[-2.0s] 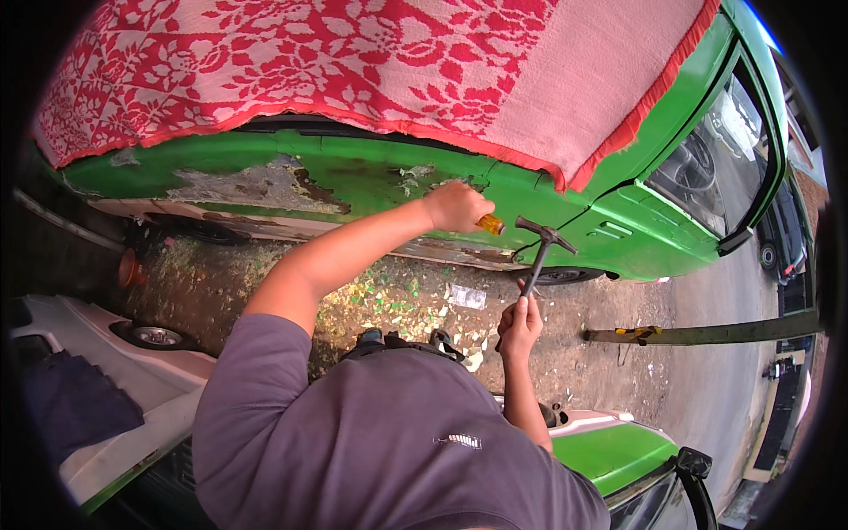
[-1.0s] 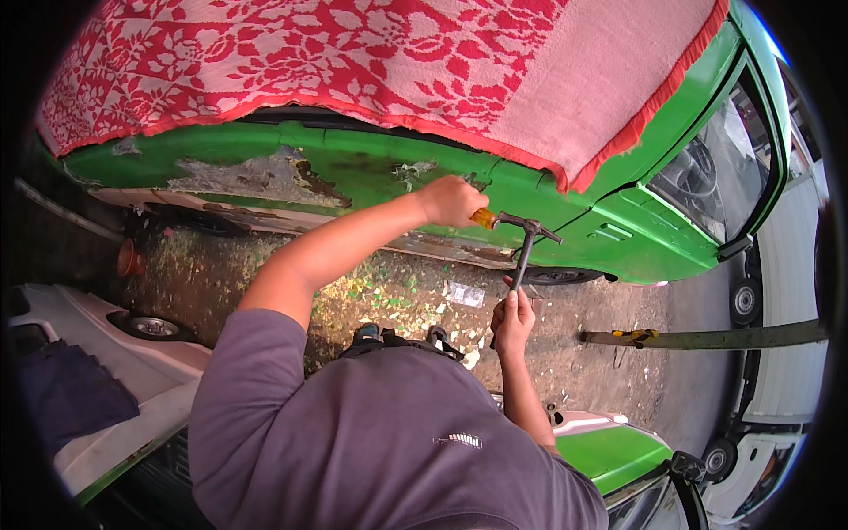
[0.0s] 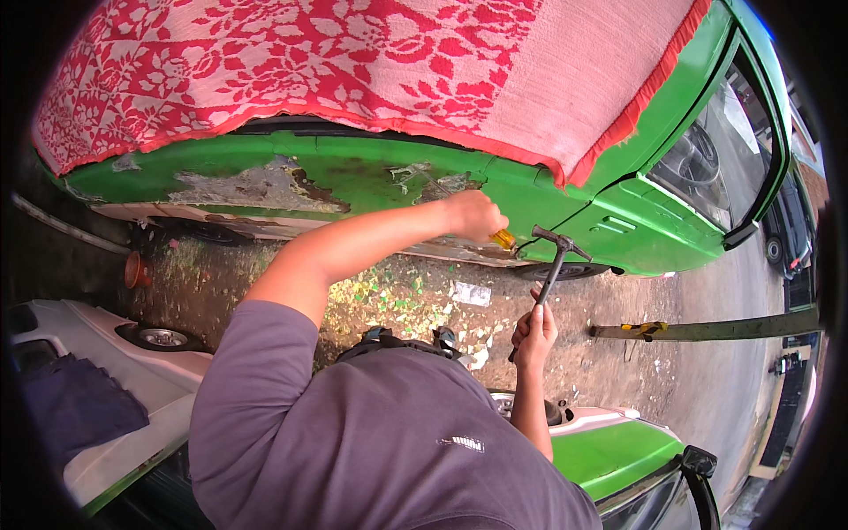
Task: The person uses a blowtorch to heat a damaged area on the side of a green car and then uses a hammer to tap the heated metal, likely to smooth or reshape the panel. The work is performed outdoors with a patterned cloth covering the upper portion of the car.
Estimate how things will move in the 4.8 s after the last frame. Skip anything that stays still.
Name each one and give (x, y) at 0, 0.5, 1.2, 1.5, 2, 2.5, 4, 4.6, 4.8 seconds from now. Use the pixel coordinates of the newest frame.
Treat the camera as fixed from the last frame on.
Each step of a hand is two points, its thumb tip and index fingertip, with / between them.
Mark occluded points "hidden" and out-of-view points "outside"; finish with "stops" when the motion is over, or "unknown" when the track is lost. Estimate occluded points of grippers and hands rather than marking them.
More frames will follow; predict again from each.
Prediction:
metal hammer with dark handle: (550, 277) (548, 290) (542, 284) (545, 280) (541, 277) (534, 267) (505, 259) (508, 253) (524, 257)
yellow-handled chisel: (500, 236) (503, 230) (500, 221) (497, 217) (491, 217) (488, 210) (472, 205) (458, 204) (455, 207)
left hand: (493, 237)/(487, 227) (493, 226)/(488, 220) (490, 222)/(485, 213) (487, 219)/(482, 210) (483, 220)/(478, 209) (479, 215)/(474, 204) (464, 212)/(455, 201) (449, 210)/(442, 198) (446, 215)/(439, 200)
right hand: (538, 307)/(533, 291) (524, 310)/(513, 300) (527, 307)/(516, 296) (526, 304)/(514, 292) (525, 303)/(513, 292) (522, 296)/(511, 283) (501, 290)/(489, 280) (498, 283)/(487, 273) (509, 287)/(497, 275)

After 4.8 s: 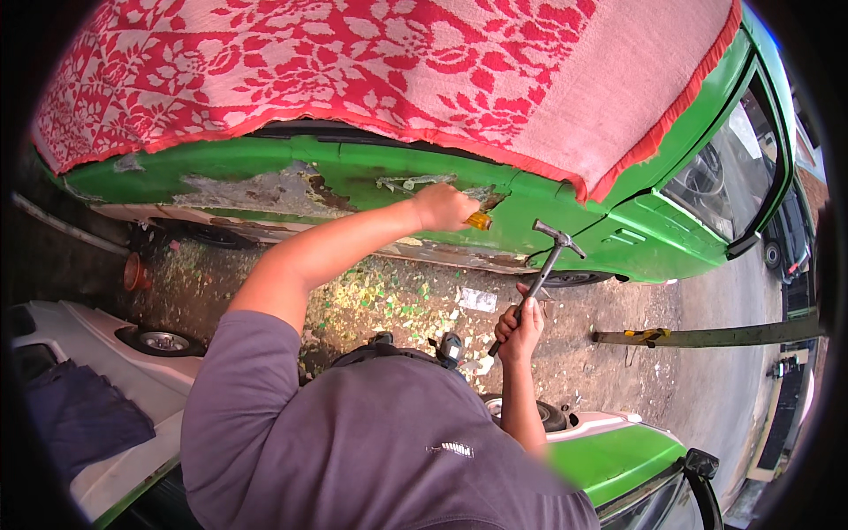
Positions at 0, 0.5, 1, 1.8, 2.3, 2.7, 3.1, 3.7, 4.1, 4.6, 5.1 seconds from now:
metal hammer with dark handle: (545, 270) (548, 275) (557, 281) (532, 285) (522, 307) (503, 285) (523, 290) (517, 290) (508, 279) (493, 275) (493, 271)
yellow-handled chisel: (477, 219) (494, 240) (506, 242) (454, 249) (468, 231) (471, 230) (464, 232) (463, 226) (460, 224) stops
left hand: (468, 227)/(461, 211) (490, 240)/(482, 227) (499, 245)/(491, 230) (451, 250)/(445, 236) (464, 237)/(457, 224) (464, 237)/(458, 223) (460, 236)/(454, 223) (459, 231)/(452, 219) (455, 230)/(448, 216) (452, 227)/(443, 213) (452, 223)/(446, 210)
right hand: (530, 299)/(518, 287) (535, 305)/(525, 292) (544, 308)/(532, 295) (520, 313)/(513, 298) (492, 331)/(511, 316) (481, 321)/(501, 304) (489, 322)/(507, 305) (484, 321)/(502, 305) (486, 314)/(505, 297) (477, 310)/(495, 292) (478, 305)/(496, 288)

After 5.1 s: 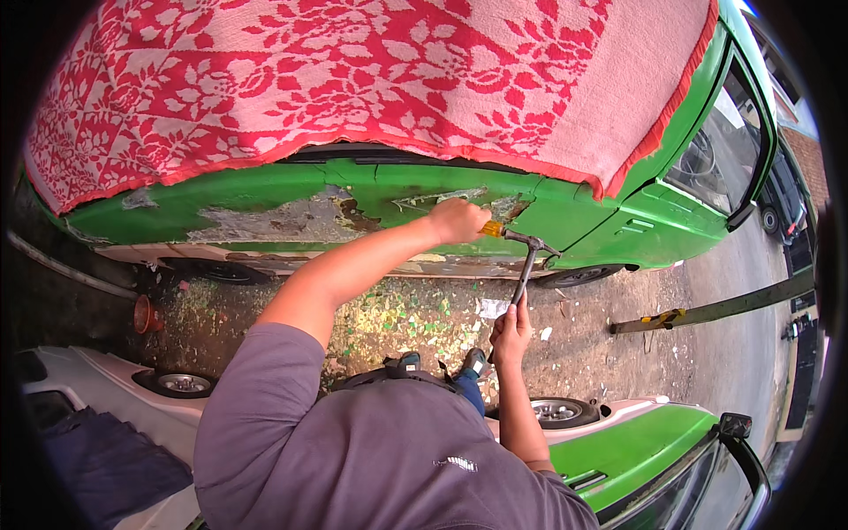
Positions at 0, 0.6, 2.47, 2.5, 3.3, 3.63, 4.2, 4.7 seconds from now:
metal hammer with dark handle: (525, 274) (525, 274) (512, 260) (520, 262) (508, 257) (523, 252) (522, 250) (481, 244)
yellow-handled chisel: (489, 228) (486, 229) (473, 224) (475, 227) (466, 214) (463, 212) (455, 210) (449, 214)
left hand: (482, 234)/(474, 223) (479, 233)/(471, 225) (467, 234)/(460, 223) (467, 234)/(459, 223) (458, 223)/(452, 211) (456, 220)/(449, 208) (449, 216)/(442, 204) (442, 214)/(436, 204)
right hand: (516, 308)/(529, 290) (516, 305)/(526, 289) (516, 293)/(524, 277) (517, 293)/(526, 276) (504, 292)/(513, 272) (509, 286)/(520, 268) (507, 286)/(517, 267) (481, 281)/(490, 258)

